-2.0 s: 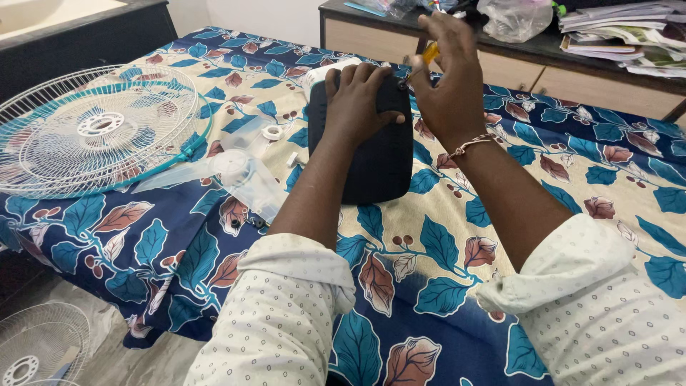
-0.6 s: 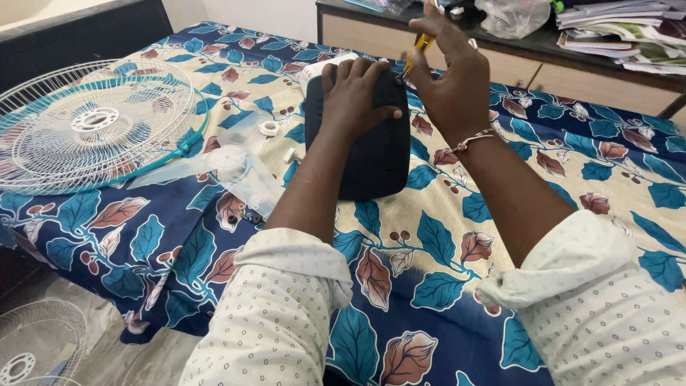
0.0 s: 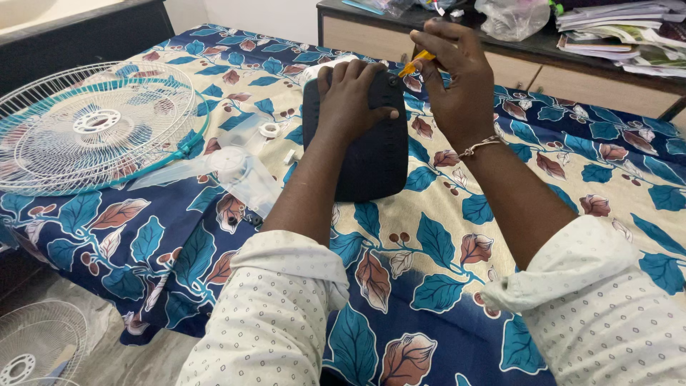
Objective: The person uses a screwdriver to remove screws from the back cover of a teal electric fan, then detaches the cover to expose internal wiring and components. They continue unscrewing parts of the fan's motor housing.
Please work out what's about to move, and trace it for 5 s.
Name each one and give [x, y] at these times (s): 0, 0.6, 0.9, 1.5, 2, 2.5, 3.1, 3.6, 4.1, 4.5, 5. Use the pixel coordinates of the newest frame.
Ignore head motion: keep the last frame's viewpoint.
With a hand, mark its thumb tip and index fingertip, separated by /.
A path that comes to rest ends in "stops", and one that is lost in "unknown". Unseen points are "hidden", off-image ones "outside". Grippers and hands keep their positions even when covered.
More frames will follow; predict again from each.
yellow screwdriver: [417, 62] [416, 111] [417, 111] [422, 118] [425, 124] hidden hidden [434, 168] stops
left hand: [397, 121]/[381, 66] [388, 94]/[394, 56] [396, 98]/[402, 82] [405, 104]/[403, 74] [377, 135]/[369, 122] [245, 212]/[241, 199] [235, 210]/[228, 195] [316, 161]/[306, 139] [320, 170]/[309, 151] [336, 178]/[311, 155] [339, 176]/[310, 153]
right hand: [418, 61]/[414, 36] [404, 104]/[406, 92] [405, 98]/[406, 94] [413, 105]/[410, 97] [411, 111]/[417, 115] [413, 155]/[408, 167] [411, 155]/[405, 167] [414, 161]/[419, 152] [411, 158]/[417, 151] [402, 163]/[419, 148] [395, 167]/[419, 151]

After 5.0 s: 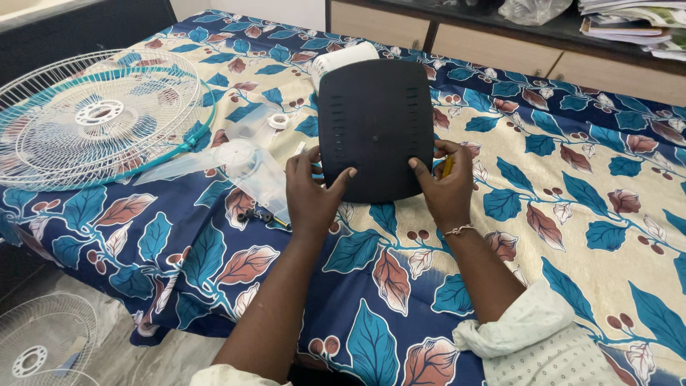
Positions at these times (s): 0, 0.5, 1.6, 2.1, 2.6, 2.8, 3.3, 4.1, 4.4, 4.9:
yellow screwdriver: [447, 166] [445, 162] [439, 164] [441, 164] hidden hidden hidden [440, 154] [449, 151] [407, 167]
black vented cover plate: [376, 131] [377, 133] [377, 133] [378, 134] [342, 147] [301, 141] [239, 121] [257, 137] stops
left hand: [354, 174]/[323, 150] [349, 178]/[321, 152] [360, 119]/[332, 63] [366, 115]/[334, 65] [292, 108]/[300, 111] [234, 109]/[247, 109] [198, 144]/[204, 136] [305, 155]/[289, 137] [340, 169]/[312, 142] [347, 175]/[325, 162]
right hand: [411, 163]/[436, 147] [401, 169]/[437, 145] [407, 157]/[431, 154] [412, 153]/[431, 153] [442, 150]/[429, 157] [439, 149]/[429, 156] [435, 149]/[428, 155] [437, 153]/[432, 149] [444, 156]/[442, 136] [381, 165]/[411, 163]

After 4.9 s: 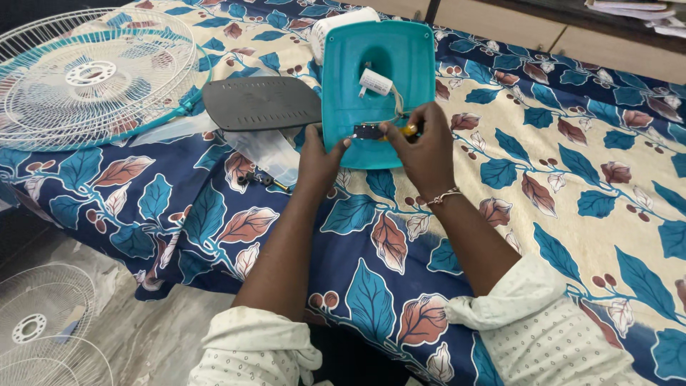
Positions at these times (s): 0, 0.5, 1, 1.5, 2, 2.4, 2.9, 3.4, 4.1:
yellow screwdriver: [408, 130] [393, 171] [369, 157] [368, 157] [361, 151] [362, 141] [372, 140] [377, 149] [367, 141]
right hand: [383, 127]/[412, 126] [392, 169]/[406, 177] [366, 156]/[359, 157] [368, 151]/[355, 153] [359, 148]/[355, 145] [364, 157]/[368, 153] [372, 138]/[384, 146] [367, 147]/[384, 127] [364, 148]/[366, 131]

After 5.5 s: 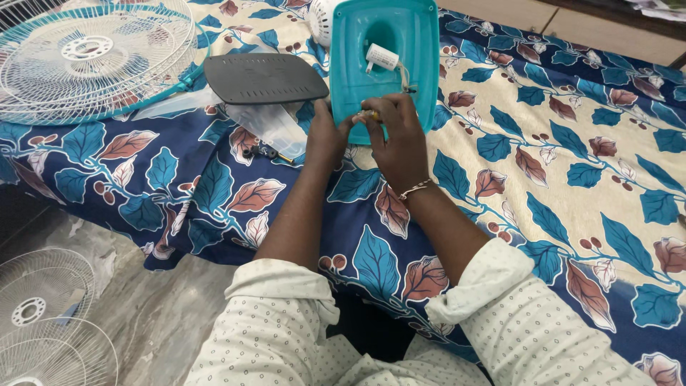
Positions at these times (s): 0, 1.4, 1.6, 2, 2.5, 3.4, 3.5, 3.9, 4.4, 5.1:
yellow screwdriver: [369, 115] [360, 116] [372, 126] [386, 107] [366, 115] [361, 113] [369, 114] [388, 105] [407, 116] [395, 129]
left hand: [356, 117]/[332, 105] [355, 116]/[332, 105] [355, 115]/[331, 105] [356, 116]/[331, 105] [354, 117]/[333, 105] [358, 117]/[332, 105] [356, 116]/[331, 104] [360, 119]/[342, 88] [362, 118]/[355, 110] [316, 126]/[315, 121]
right hand: [362, 118]/[367, 98] [360, 123]/[354, 102] [354, 132]/[362, 112] [380, 110]/[397, 84] [359, 123]/[360, 98] [362, 127]/[362, 104] [367, 118]/[367, 94] [389, 110]/[397, 85] [408, 114]/[421, 98] [401, 123]/[409, 115]

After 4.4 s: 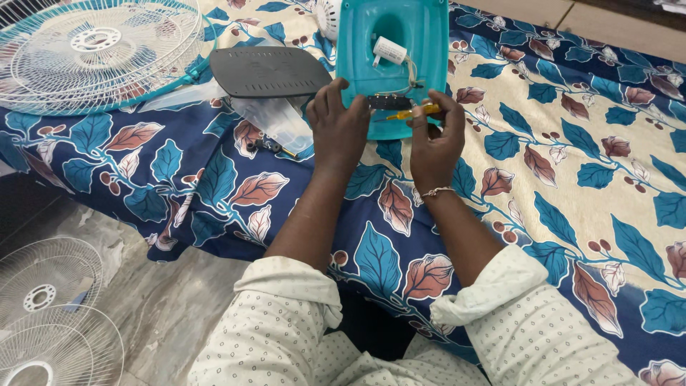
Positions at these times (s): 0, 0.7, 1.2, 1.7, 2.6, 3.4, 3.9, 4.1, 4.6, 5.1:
yellow screwdriver: [415, 112] [402, 125] [401, 125] [402, 124] [408, 128] [427, 95] [448, 117] [441, 116] [436, 109] [435, 109]
left hand: [369, 113]/[362, 104] [323, 121]/[321, 115] [263, 129]/[267, 124] [292, 117]/[294, 106] [372, 127]/[375, 93] [367, 128]/[388, 91] [374, 129]/[395, 95] [374, 129]/[396, 95] [380, 130]/[390, 94] [400, 104]/[392, 92]
right hand: [416, 110]/[429, 94] [409, 119]/[416, 111] [406, 119]/[413, 112] [404, 119]/[412, 114] [414, 108]/[418, 123] [416, 87]/[415, 87] [439, 113]/[437, 107] [433, 113]/[431, 107] [432, 103]/[426, 116] [432, 105]/[428, 116]

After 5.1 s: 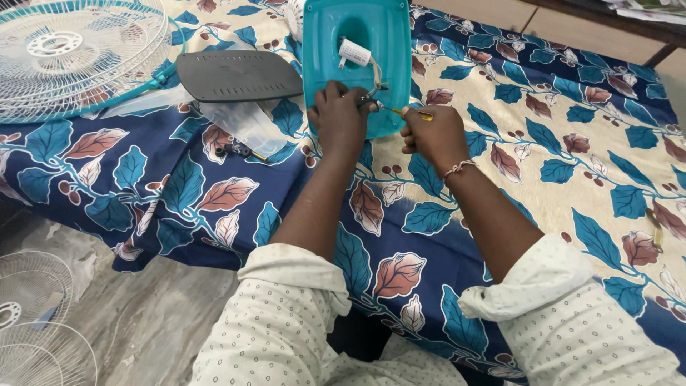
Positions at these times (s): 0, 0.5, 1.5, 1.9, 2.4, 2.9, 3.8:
right hand: [404, 110]/[401, 121] [399, 117]/[404, 122] [403, 119]/[408, 112] [392, 113]/[403, 104] [399, 108]/[408, 98] [398, 110]/[410, 87] [389, 108]/[390, 93]

